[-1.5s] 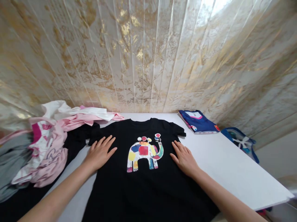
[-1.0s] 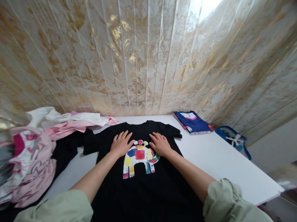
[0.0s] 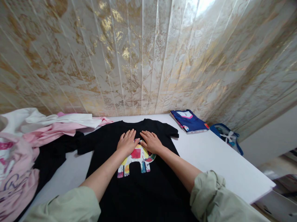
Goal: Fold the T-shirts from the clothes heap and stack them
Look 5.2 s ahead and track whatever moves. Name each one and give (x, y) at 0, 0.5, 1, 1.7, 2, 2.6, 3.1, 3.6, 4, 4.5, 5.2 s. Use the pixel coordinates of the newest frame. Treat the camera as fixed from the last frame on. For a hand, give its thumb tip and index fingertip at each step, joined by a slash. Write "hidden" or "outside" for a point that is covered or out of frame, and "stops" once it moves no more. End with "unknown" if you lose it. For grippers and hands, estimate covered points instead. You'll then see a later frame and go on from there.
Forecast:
right hand: (141, 142)/(140, 133) (170, 129)/(169, 127) (177, 127)/(176, 127) (162, 144)/(158, 142) (163, 136)/(159, 133) (158, 125)/(156, 120) (158, 121)/(156, 118) (146, 134)/(147, 128) (147, 133)/(147, 129) (163, 133)/(161, 131) (168, 130)/(167, 129)

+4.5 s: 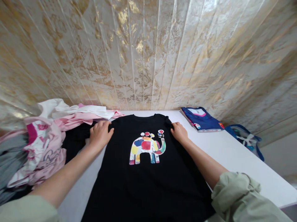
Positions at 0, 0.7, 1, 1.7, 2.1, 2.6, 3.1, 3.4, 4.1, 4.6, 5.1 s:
black T-shirt with elephant print: (146, 162) (147, 161) (147, 161) (129, 166) (122, 173) (111, 153) (150, 145) (142, 149) (143, 152) (145, 157) (148, 157)
left hand: (113, 129)/(111, 124) (151, 163)/(150, 148) (150, 164)/(151, 151) (111, 152)/(113, 147) (96, 186)/(98, 192) unknown
right hand: (172, 129)/(171, 126) (177, 126)/(177, 125) (174, 133)/(176, 131) (148, 134)/(145, 133) (138, 127)/(131, 124) (182, 107)/(182, 108) (182, 78)/(183, 72) (165, 129)/(161, 123) (168, 185)/(159, 170) (189, 202)/(180, 194) (192, 180)/(186, 178)

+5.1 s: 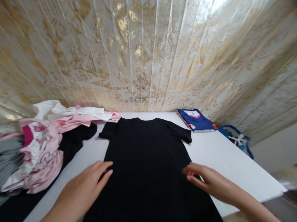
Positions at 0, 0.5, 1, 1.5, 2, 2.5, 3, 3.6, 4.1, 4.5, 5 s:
black T-shirt with elephant print: (146, 163) (146, 163) (146, 163) (146, 163) (146, 163) (148, 157) stops
left hand: (113, 162)/(116, 157) (126, 128)/(123, 124) (143, 127)/(141, 122) (144, 127)/(142, 122) (155, 133)/(152, 127) (155, 133)/(152, 127) unknown
right hand: (188, 177)/(182, 176) (158, 133)/(160, 127) (152, 124)/(153, 119) (159, 130)/(161, 124) (167, 127)/(168, 121) (187, 132)/(187, 130) (189, 128)/(190, 129) (189, 129)/(192, 131) (190, 134)/(190, 136) (187, 129)/(190, 130) (187, 130)/(187, 131)

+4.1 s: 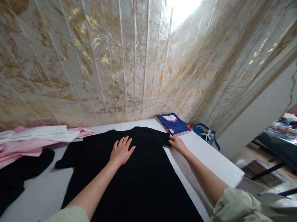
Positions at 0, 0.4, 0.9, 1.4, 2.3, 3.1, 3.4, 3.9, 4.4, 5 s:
black T-shirt with elephant print: (127, 175) (127, 176) (127, 176) (128, 177) (128, 176) (131, 174) (131, 172) (131, 170) stops
right hand: (169, 140)/(170, 142) (166, 135)/(169, 135) (167, 136)/(167, 137) (154, 140)/(151, 133) (157, 146)/(153, 144) (144, 150)/(145, 148) (155, 149)/(154, 141) (162, 131)/(160, 130) (167, 130)/(166, 131) unknown

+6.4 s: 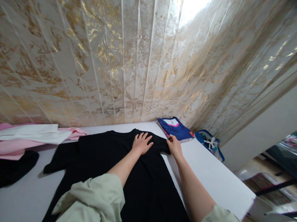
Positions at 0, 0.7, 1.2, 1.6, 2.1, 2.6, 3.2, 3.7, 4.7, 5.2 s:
black T-shirt with elephant print: (124, 177) (123, 178) (122, 176) (122, 176) (122, 177) (121, 178) (120, 178) (120, 178) (124, 179) (126, 183)
left hand: (153, 142)/(152, 136) (153, 143)/(151, 136) (152, 139)/(152, 137) (150, 138)/(153, 135) (147, 137)/(152, 133) (157, 154)/(158, 149) (149, 153)/(151, 152) (143, 149)/(144, 150) (129, 153)/(128, 144) (128, 156)/(127, 146)
right hand: (167, 140)/(168, 136) (167, 138)/(168, 137) (171, 134)/(170, 136) (153, 147)/(150, 143) (160, 147)/(158, 148) (163, 153)/(162, 149) (165, 153)/(161, 150) (165, 153)/(161, 151) (148, 142)/(148, 136) unknown

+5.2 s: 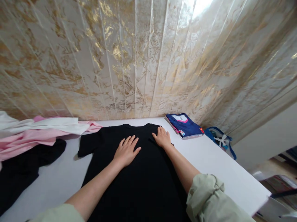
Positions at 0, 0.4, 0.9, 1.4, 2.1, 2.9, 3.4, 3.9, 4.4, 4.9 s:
black T-shirt with elephant print: (138, 171) (138, 171) (138, 171) (138, 173) (137, 175) (137, 170) (135, 171) stops
left hand: (140, 149)/(138, 139) (128, 155)/(124, 144) (111, 149)/(113, 144) (88, 141)/(84, 142) (105, 147)/(105, 143) (102, 147)/(100, 145) (101, 147)/(99, 143) (109, 151)/(109, 142) (110, 136)/(115, 131) (110, 130)/(111, 131)

